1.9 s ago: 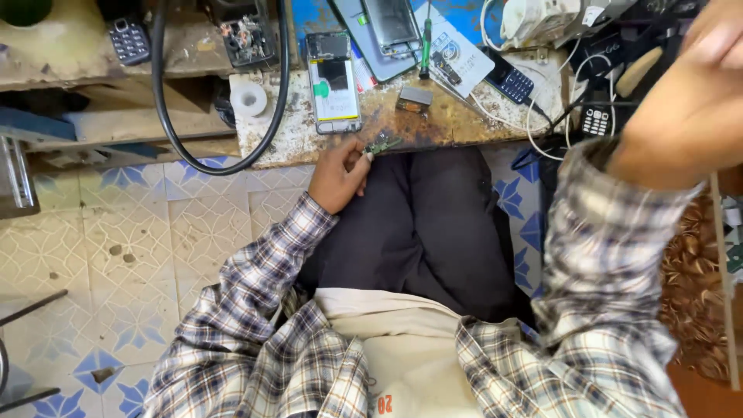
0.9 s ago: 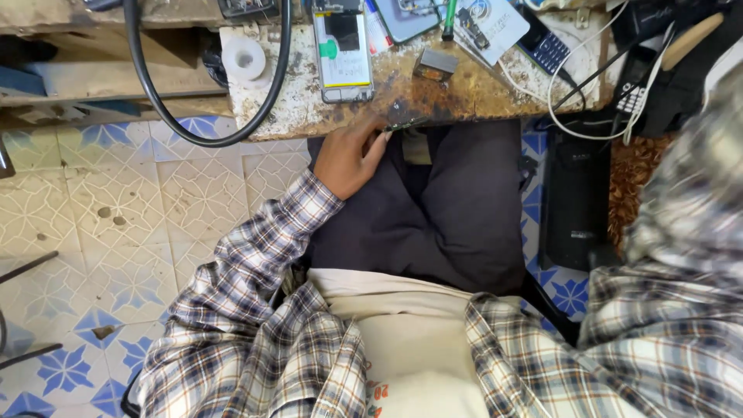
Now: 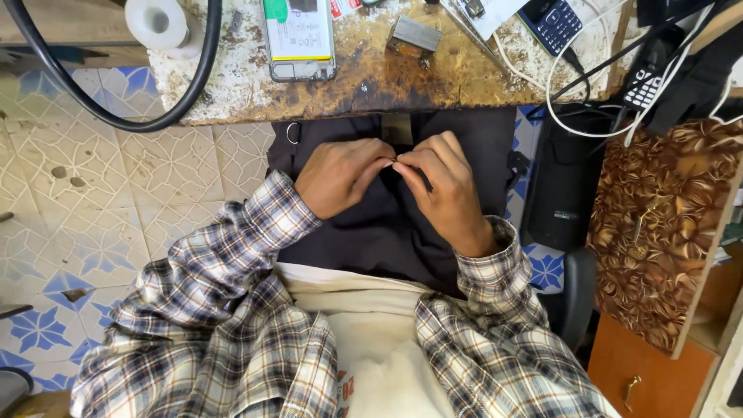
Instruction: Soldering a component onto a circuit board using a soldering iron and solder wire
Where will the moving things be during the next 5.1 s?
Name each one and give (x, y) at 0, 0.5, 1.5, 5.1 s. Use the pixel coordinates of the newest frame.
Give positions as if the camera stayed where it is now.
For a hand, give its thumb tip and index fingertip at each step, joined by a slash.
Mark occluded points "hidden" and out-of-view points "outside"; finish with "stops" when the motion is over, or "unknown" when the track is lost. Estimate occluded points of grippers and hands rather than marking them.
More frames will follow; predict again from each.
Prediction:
left hand: (388, 161)/(391, 160) (370, 132)/(382, 112) (373, 129)/(379, 122) (405, 123)/(395, 135)
right hand: (395, 161)/(401, 160) (430, 91)/(430, 94) (430, 62)/(437, 61) unknown

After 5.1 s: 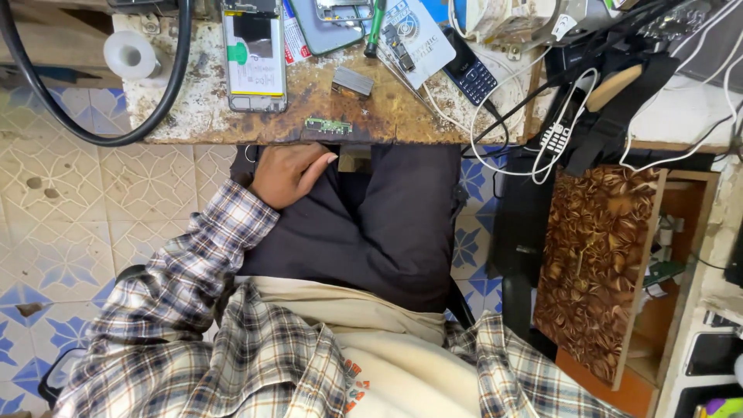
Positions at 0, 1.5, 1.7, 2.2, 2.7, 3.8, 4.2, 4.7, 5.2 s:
grey plastic tray of components: hidden (457, 241) (347, 223) (324, 201) (327, 204) stops
left hand: (330, 154)/(323, 164) (296, 237)/(304, 207) (232, 181)/(260, 177) (266, 180)/(258, 183) (269, 187)/(267, 175) (283, 187)/(277, 164) stops

